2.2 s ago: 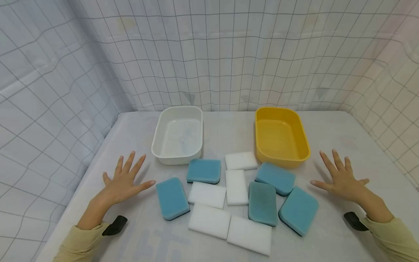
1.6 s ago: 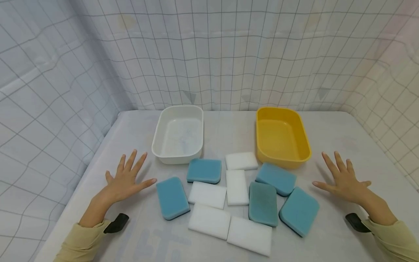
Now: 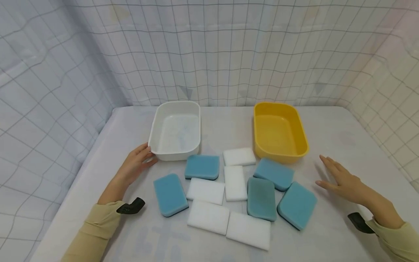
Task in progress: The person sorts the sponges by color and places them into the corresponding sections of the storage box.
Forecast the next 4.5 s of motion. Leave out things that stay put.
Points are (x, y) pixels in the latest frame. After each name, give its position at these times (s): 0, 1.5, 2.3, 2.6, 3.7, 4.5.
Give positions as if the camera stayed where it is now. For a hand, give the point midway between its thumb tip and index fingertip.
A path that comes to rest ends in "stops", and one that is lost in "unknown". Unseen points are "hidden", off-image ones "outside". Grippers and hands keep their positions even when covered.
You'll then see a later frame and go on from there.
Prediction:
blue sponge: (297, 205) (297, 205) (298, 206) (302, 204) (284, 181) (265, 166)
right hand: (310, 167) (290, 201) (286, 204) (290, 204) (275, 182) (257, 167)

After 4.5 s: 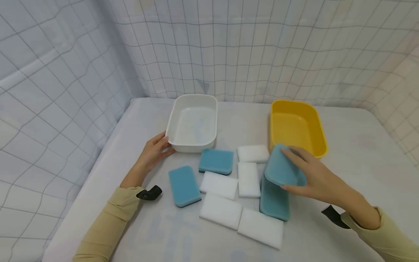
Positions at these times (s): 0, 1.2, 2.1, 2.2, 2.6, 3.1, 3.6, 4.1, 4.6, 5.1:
blue sponge: (283, 167) (255, 146) (236, 134) (235, 133) (229, 131) (223, 130) (216, 127) (205, 124) (193, 126) (193, 126)
right hand: (276, 167) (247, 146) (229, 135) (227, 134) (222, 132) (215, 130) (209, 128) (204, 124) (208, 128) (215, 129)

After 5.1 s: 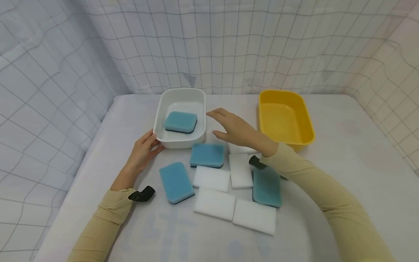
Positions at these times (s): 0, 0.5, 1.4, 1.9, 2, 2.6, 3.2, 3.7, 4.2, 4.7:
right hand: (203, 124) (211, 124) (227, 138) (234, 147) (235, 148) (240, 157) (243, 166) (244, 178) (248, 189) (252, 193)

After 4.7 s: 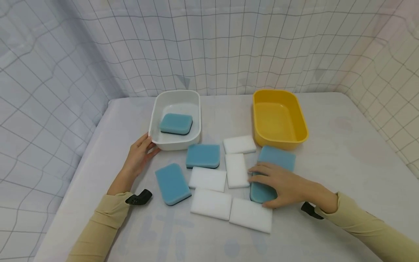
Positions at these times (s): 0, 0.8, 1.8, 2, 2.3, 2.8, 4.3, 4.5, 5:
dark teal sponge: (263, 186) (263, 184) (262, 177) (262, 175) (265, 171) (263, 167) (227, 143) (222, 141) (207, 135)
right hand: (248, 192) (248, 192) (247, 183) (248, 181) (250, 177) (247, 172) (214, 149) (209, 147) (194, 139)

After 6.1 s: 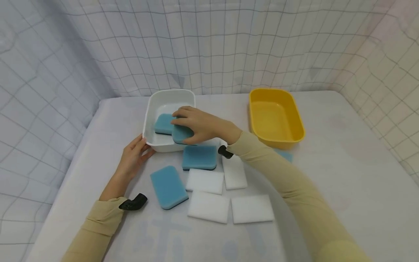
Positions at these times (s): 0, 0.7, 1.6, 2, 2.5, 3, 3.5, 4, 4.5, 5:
right hand: (171, 133) (171, 130) (183, 141) (188, 144) (194, 147) (199, 153) (201, 158) stops

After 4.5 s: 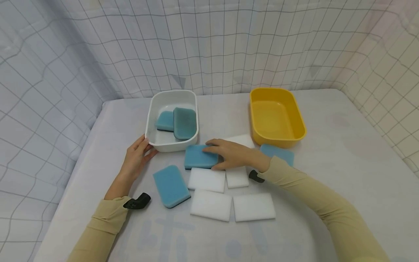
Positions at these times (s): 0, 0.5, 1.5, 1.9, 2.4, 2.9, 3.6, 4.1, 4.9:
blue sponge: (202, 156) (202, 157) (205, 152) (207, 150) (206, 145) (198, 137) (183, 126) (176, 126) (168, 131)
right hand: (201, 160) (201, 159) (204, 154) (207, 152) (207, 147) (199, 140) (184, 128) (176, 129) (166, 133)

